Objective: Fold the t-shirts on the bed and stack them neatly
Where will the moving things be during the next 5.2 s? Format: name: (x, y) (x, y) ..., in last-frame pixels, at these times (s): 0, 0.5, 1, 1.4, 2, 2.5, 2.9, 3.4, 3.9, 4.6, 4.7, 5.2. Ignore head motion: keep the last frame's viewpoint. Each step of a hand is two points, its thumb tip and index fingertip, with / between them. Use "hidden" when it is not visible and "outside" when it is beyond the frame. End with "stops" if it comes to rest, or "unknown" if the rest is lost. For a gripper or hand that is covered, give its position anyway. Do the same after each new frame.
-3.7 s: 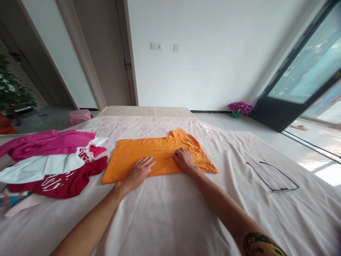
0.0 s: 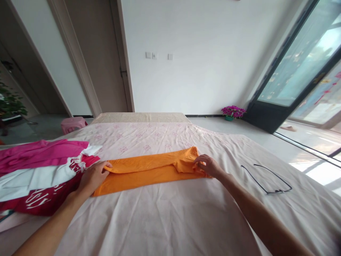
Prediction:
left hand: (106, 171)/(110, 168) (104, 171)/(109, 170) (110, 171)/(114, 171) (101, 174)/(107, 175) (154, 172)/(160, 172) (171, 166)/(174, 165) (172, 160)/(172, 160) (167, 155)/(170, 152) (163, 156)/(168, 154) (167, 169)/(172, 168) (168, 170)/(173, 169) (185, 178)/(186, 167)
right hand: (200, 164)/(195, 163) (201, 170)/(198, 169) (202, 174)/(195, 172) (205, 174)/(196, 171) (199, 163)/(196, 163) (199, 159)/(198, 153) (195, 159)/(196, 152) (194, 156)/(194, 147) (197, 152)/(195, 145) (203, 172)/(199, 172) (205, 173)/(200, 172) (194, 153)/(195, 152)

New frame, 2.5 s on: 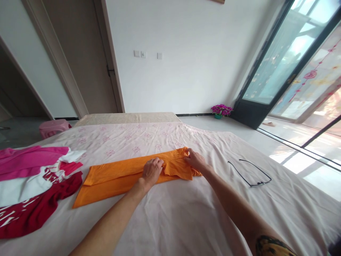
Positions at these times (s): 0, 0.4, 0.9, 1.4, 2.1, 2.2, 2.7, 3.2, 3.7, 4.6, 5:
left hand: (160, 167)/(163, 166) (161, 161)/(161, 160) (155, 155)/(159, 152) (151, 158)/(157, 155) (155, 170)/(160, 169) (157, 172)/(162, 170) (174, 178)/(175, 167) (166, 175)/(171, 168) (97, 181)/(108, 175) (76, 181)/(80, 179) (80, 181)/(81, 178)
right hand: (188, 157)/(187, 152) (184, 158)/(185, 150) (183, 155)/(183, 146) (185, 151)/(183, 144) (192, 170)/(187, 170) (194, 171)/(188, 170) (183, 152)/(184, 151) (188, 149)/(185, 148) (184, 171)/(175, 170) (172, 165)/(167, 162) (169, 167)/(165, 159)

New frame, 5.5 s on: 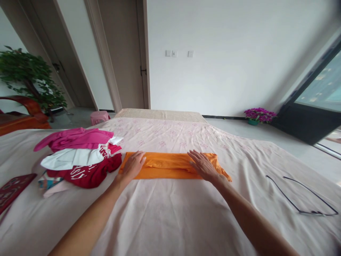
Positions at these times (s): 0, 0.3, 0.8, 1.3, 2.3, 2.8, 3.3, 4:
orange t-shirt: (169, 166) (170, 165) (169, 166) (167, 166) (169, 166) (169, 166) (172, 166) (185, 166)
left hand: (143, 158)/(144, 154) (146, 163)/(144, 154) (137, 161)/(134, 153) (146, 168)/(153, 163) (133, 159)/(132, 160) (130, 161)/(123, 163) unknown
right hand: (192, 163)/(189, 155) (199, 164)/(197, 155) (192, 159)/(190, 152) (176, 176)/(170, 168) (190, 162)/(189, 154) stops

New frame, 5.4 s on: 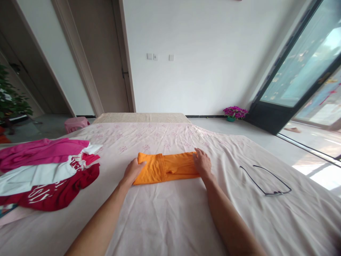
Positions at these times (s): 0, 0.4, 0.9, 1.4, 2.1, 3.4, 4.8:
orange t-shirt: (168, 168) (148, 171) (149, 171) (147, 171) (165, 169) stops
left hand: (145, 162)/(142, 163) (118, 165)/(115, 162) (143, 173)/(143, 163) (117, 171)/(115, 168) (157, 162)/(157, 151) (177, 177)/(173, 163) (155, 162)/(156, 158)
right hand: (195, 154)/(195, 149) (200, 158)/(199, 154) (197, 159)/(196, 156) (197, 159)/(196, 156) (197, 159)/(196, 156) (196, 159)/(195, 156) (178, 164)/(181, 164)

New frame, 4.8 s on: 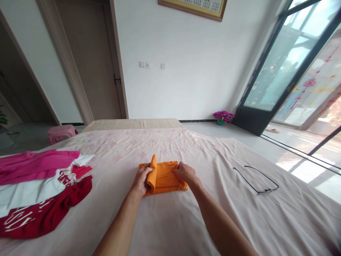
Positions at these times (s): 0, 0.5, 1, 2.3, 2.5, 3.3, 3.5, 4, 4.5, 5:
orange t-shirt: (162, 178) (161, 178) (155, 176) (152, 176) (154, 176) (154, 177) (155, 177) (156, 178) (157, 176) (154, 175)
left hand: (154, 170)/(154, 165) (151, 169)/(152, 165) (149, 169)/(151, 163) (153, 170)/(154, 164) (157, 170)/(158, 164) (166, 179)/(166, 170) (165, 180)/(165, 170) (153, 182)/(152, 171) (155, 183)/(155, 171) (157, 185)/(156, 173)
right hand: (175, 170)/(178, 169) (172, 171)/(173, 165) (163, 172)/(163, 166) (161, 174)/(160, 163) (158, 177)/(157, 166) (171, 167)/(169, 157) (164, 167)/(163, 159) (167, 166)/(164, 161) (166, 164)/(167, 163) (158, 169)/(159, 159)

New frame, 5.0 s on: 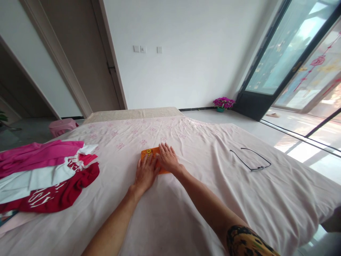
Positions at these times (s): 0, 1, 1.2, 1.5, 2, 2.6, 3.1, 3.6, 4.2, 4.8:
orange t-shirt: (156, 159) (155, 161) (155, 161) (165, 148) (180, 133) (182, 134) stops
left hand: (159, 167)/(158, 157) (131, 167)/(130, 160) (131, 167)/(131, 160) (131, 167)/(130, 160) (131, 166)/(131, 160) (131, 166)/(131, 160) (132, 166)/(131, 160) (131, 166)/(132, 160) (130, 166)/(132, 159) (95, 157)/(98, 150)
right hand: (159, 154)/(159, 145) (164, 155)/(168, 157) (165, 154)/(167, 155) (172, 140)/(171, 140) (185, 128)/(184, 129) (188, 129)/(187, 129) (187, 127)/(189, 123) (177, 133)/(179, 130) (179, 135)/(180, 130) (164, 159)/(163, 151)

